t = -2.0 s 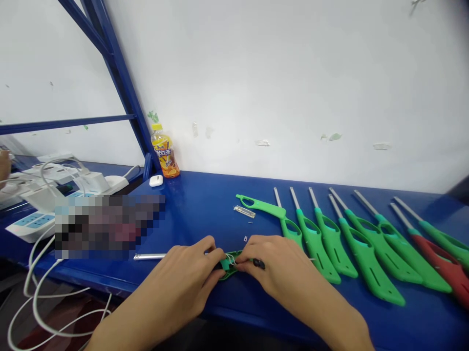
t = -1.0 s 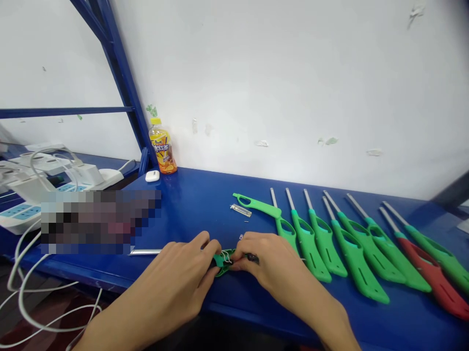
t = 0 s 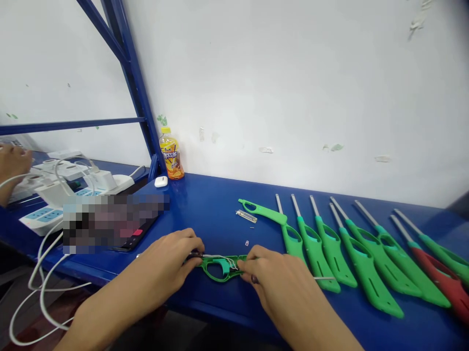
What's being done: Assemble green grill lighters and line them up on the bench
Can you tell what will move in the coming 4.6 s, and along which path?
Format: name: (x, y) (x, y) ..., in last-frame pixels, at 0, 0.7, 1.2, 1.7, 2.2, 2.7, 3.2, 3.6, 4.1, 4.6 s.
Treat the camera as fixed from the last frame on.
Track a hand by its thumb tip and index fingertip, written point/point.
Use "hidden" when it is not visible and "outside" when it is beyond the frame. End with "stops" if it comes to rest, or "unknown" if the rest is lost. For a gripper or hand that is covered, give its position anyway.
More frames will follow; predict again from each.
clear plastic gas tank: (247, 216) (247, 216) (247, 216) (247, 216) (247, 216) (247, 216) (245, 216) (249, 209) (286, 216) (266, 233)
small dark-handled screwdriver: (254, 279) (259, 274) (258, 274) (258, 277) (259, 273) (273, 254) (305, 224) (308, 226) (303, 235) (296, 247)
left hand: (199, 255)/(206, 257) (197, 256)/(207, 267) (190, 258)/(199, 268) (188, 260)/(195, 273) (195, 257)/(201, 267) (205, 260)/(210, 264) (213, 258)/(223, 263) (245, 239)/(248, 241) (244, 235)/(246, 241) (228, 233)/(238, 236)
right hand: (254, 271)/(242, 277) (251, 271)/(244, 281) (249, 270)/(245, 282) (247, 271)/(246, 284) (247, 274)/(245, 283) (256, 244)/(257, 254) (249, 213)/(251, 215) (251, 207)/(257, 209) (287, 217)/(291, 226) (266, 227)/(260, 251)

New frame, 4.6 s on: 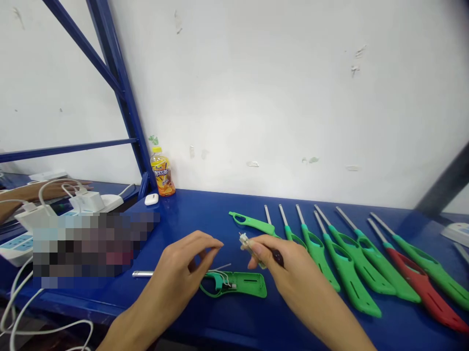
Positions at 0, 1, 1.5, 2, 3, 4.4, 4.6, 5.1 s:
clear plastic gas tank: (250, 246) (232, 255) (234, 261) (232, 264) (235, 264) (233, 270) (241, 252) (239, 263)
tiny white plastic connector: hidden (218, 252) (219, 255) (224, 265) (228, 269) (226, 272) (235, 252) (235, 265)
small dark-handled screwdriver: (278, 257) (269, 266) (274, 267) (272, 266) (261, 260) (255, 265) (266, 256) (261, 264)
left hand: (217, 248)/(226, 251) (215, 247)/(211, 254) (216, 251)/(214, 256) (217, 259)/(222, 266) (224, 264)/(204, 289) (221, 258)/(218, 251) (218, 257)/(225, 256) (224, 266)/(235, 258)
right hand: (251, 240)/(247, 265) (234, 251)/(224, 255) (240, 257)/(229, 262) (239, 253)/(231, 264) (243, 240)/(243, 264) (241, 239)/(251, 275) (241, 237)/(256, 270) (242, 253)/(253, 277)

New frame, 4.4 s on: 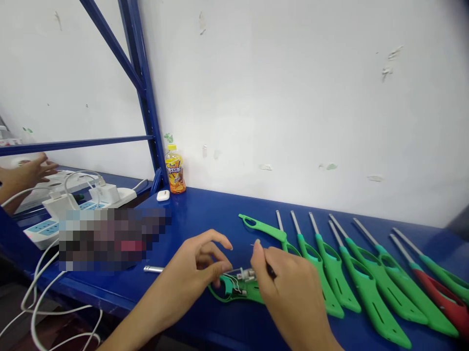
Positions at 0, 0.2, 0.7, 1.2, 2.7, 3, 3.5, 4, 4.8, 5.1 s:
clear plastic gas tank: (249, 275) (257, 257) (252, 268) (249, 267) (245, 266) (244, 266) (247, 268) (249, 269) (257, 280) (263, 281)
tiny white plastic connector: (239, 276) (248, 256) (246, 269) (243, 267) (240, 266) (239, 266) (241, 268) (242, 270) hidden hidden
small dark-handled screwdriver: (271, 272) (282, 263) (274, 271) (271, 271) (272, 272) (271, 270) (274, 272) (276, 274) (281, 278) (281, 280)
left hand: (235, 261)/(230, 253) (230, 259)/(237, 258) (235, 269)/(246, 262) (238, 267)/(243, 274) (234, 264)/(238, 272) (233, 264)/(237, 274) (234, 265)/(240, 270) (236, 263)/(240, 272) (234, 299)/(241, 285) (234, 298)/(242, 287)
right hand: (257, 243)/(266, 282) (256, 241)/(270, 277) (254, 258)/(265, 283) (251, 257)/(262, 283) (250, 260)/(247, 278) (247, 262)/(246, 281) (250, 265)/(252, 285) (250, 264)/(256, 288) (257, 276)/(260, 285) (262, 284)/(259, 285)

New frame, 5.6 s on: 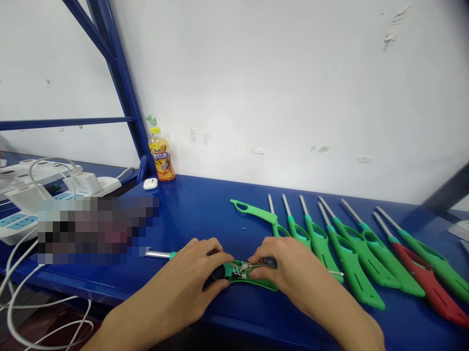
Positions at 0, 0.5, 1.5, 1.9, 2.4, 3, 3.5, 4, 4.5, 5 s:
green lighter cover half: (254, 211) (254, 211) (254, 211) (254, 211) (254, 211) (252, 210) (249, 261) (248, 268) stops
small dark-handled screwdriver: (270, 262) (266, 269) (274, 265) (271, 259) (269, 262) (306, 222) (286, 264) (275, 269) stops
left hand: (222, 278)/(236, 266) (221, 278)/(240, 272) (223, 276)/(243, 266) (224, 276)/(241, 269) (224, 275)/(239, 267) (219, 272)/(230, 254) (204, 259)/(221, 247) (199, 265)/(215, 264) (202, 260)/(214, 262) (203, 259)/(214, 268)
right hand: (254, 270)/(247, 266) (258, 273)/(248, 272) (256, 264)/(248, 264) (260, 263)/(253, 270) (257, 268)/(253, 267) (258, 218)/(257, 209) (261, 272)/(251, 249) (256, 278)/(244, 259) (258, 278)/(245, 260) (259, 280)/(249, 265)

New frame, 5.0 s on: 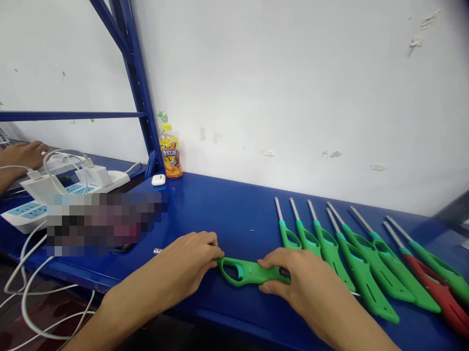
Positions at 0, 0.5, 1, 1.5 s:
green grill lighter body with metal nozzle: (240, 273) (240, 272) (235, 263) (239, 254)
green lighter cover half: (257, 272) (256, 272) (250, 264) (253, 256)
small dark-handled screwdriver: (284, 272) (283, 264) (277, 263) (285, 270)
left hand: (212, 259)/(223, 269) (208, 260)/(222, 267) (197, 248)/(201, 256) (210, 241)/(219, 240)
right hand: (268, 284)/(258, 268) (267, 285)/(260, 268) (259, 273)/(252, 258) (261, 265)/(256, 253)

